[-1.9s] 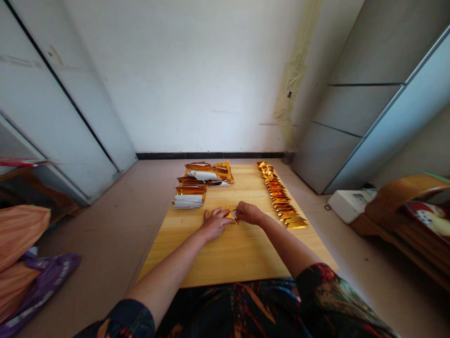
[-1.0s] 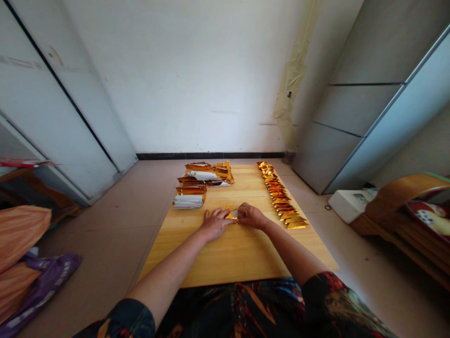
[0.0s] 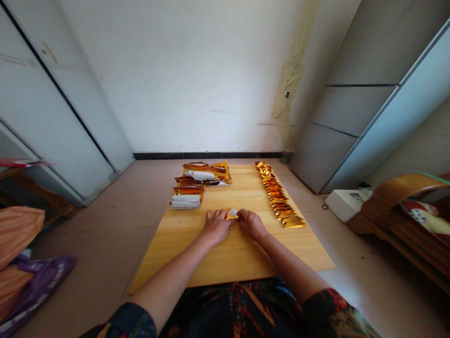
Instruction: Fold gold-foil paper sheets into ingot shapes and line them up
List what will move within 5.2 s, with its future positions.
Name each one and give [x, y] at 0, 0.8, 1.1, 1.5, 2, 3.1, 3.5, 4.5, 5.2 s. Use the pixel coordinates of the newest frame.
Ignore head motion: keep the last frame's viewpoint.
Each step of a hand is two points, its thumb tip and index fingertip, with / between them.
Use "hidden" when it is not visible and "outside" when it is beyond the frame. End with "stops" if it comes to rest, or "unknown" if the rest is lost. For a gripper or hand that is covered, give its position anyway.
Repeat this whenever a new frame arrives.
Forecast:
left hand: [231, 225]/[238, 220] [221, 223]/[231, 225] [224, 223]/[232, 225] [223, 222]/[229, 220] [225, 221]/[227, 222] [220, 218]/[228, 214] [221, 215]/[226, 212] [224, 212]/[225, 211] [228, 212]/[231, 215]
right hand: [242, 219]/[238, 218] [238, 220]/[236, 222] [233, 224]/[235, 226] [235, 225]/[237, 226] [232, 224]/[235, 224] [238, 217]/[238, 220] [240, 216]/[240, 219] [241, 212]/[243, 213] [241, 213]/[243, 213]

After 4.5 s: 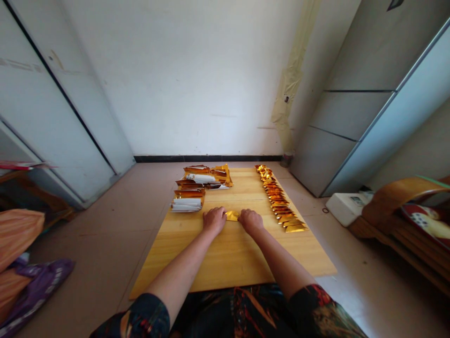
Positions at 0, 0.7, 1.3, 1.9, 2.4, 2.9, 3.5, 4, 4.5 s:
right hand: [241, 216]/[243, 216] [241, 216]/[244, 216] [236, 215]/[232, 215] [231, 218]/[234, 215] [227, 218]/[233, 212] [236, 220]/[235, 216] [246, 220]/[244, 218] [238, 220]/[236, 213] [235, 215]/[236, 218]

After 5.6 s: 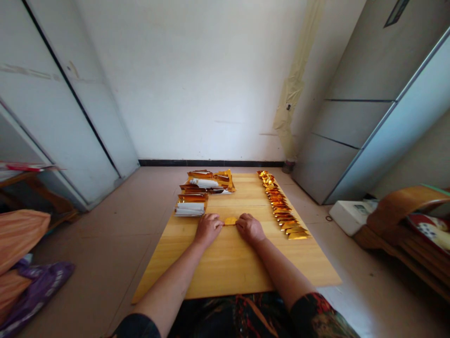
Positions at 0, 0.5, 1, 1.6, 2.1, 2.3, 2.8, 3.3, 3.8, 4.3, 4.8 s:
left hand: [220, 225]/[223, 225] [219, 227]/[225, 225] [218, 228]/[224, 224] [221, 222]/[224, 210] [227, 218]/[223, 208] [227, 218]/[224, 208] [227, 218]/[223, 207] [226, 220]/[223, 208] [228, 221]/[223, 207] [226, 225]/[224, 208] [225, 227]/[225, 207]
right hand: [238, 223]/[237, 228] [225, 232]/[224, 227] [238, 228]/[236, 228] [235, 221]/[235, 222] [233, 221]/[234, 225] [233, 222]/[234, 226] [230, 226]/[229, 227] [230, 226]/[228, 227] [231, 224]/[230, 228] [232, 224]/[233, 228] [234, 221]/[235, 226]

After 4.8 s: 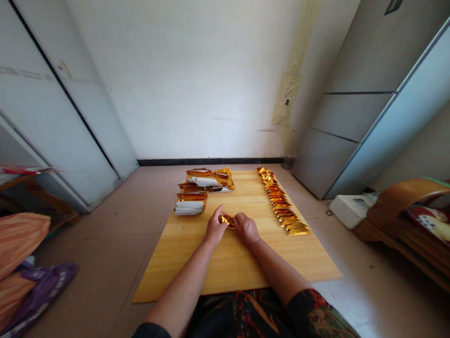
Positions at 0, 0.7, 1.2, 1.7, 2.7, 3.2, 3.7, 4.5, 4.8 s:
gold foil paper ingot: [227, 220] [227, 220] [228, 219] [227, 219] [305, 245] [301, 237] [298, 236] [302, 237] [302, 237]
left hand: [225, 224]/[225, 204] [226, 223]/[226, 207] [226, 222]/[228, 208] [227, 223]/[228, 209] [228, 225]/[228, 212] [227, 226]/[229, 213] [228, 227]/[230, 213] [209, 208]/[215, 202] [194, 204]/[197, 207]
right hand: [234, 218]/[235, 223] [232, 222]/[231, 221] [233, 219]/[233, 223] [233, 220]/[233, 223] [313, 244]/[310, 245] [308, 239]/[307, 242] [305, 238]/[305, 238] [248, 229]/[245, 231] [230, 230]/[229, 232]

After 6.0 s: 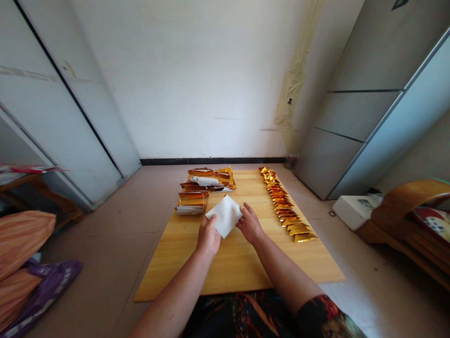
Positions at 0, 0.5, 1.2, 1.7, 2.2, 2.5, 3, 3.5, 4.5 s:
gold foil sheet with white back: [225, 215] [232, 233] [233, 234] [232, 231] [232, 224] stops
left hand: [218, 213]/[217, 210] [222, 238]/[223, 231] [230, 234]/[235, 226] [230, 227]/[233, 227] [230, 226]/[229, 222] [229, 226]/[226, 210] [227, 226]/[229, 220] [226, 227]/[227, 225] [227, 228]/[227, 224]
right hand: [240, 208]/[242, 203] [240, 222]/[235, 212] [236, 243]/[231, 231] [237, 244]/[235, 242] [240, 222]/[238, 216] [239, 218]/[234, 214] [240, 216]/[236, 214] [240, 212]/[239, 211] [238, 225]/[239, 211]

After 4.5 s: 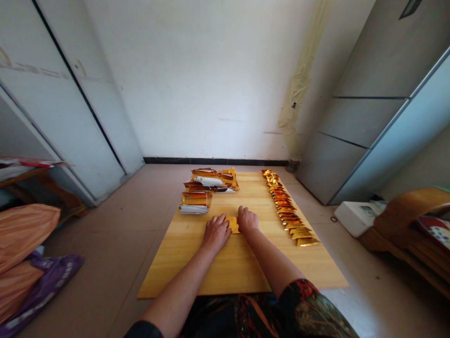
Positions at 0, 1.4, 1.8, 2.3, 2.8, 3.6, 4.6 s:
left hand: [229, 229]/[230, 225] [229, 229]/[230, 222] [229, 228]/[230, 220] [228, 226]/[230, 219] [225, 236]/[231, 236] [226, 242]/[232, 236] [226, 237]/[231, 235]
right hand: [240, 227]/[241, 213] [234, 230]/[233, 233] [233, 230]/[233, 231] [233, 231]/[233, 232] [233, 230]/[232, 233] [252, 229]/[246, 228] [236, 230]/[238, 228]

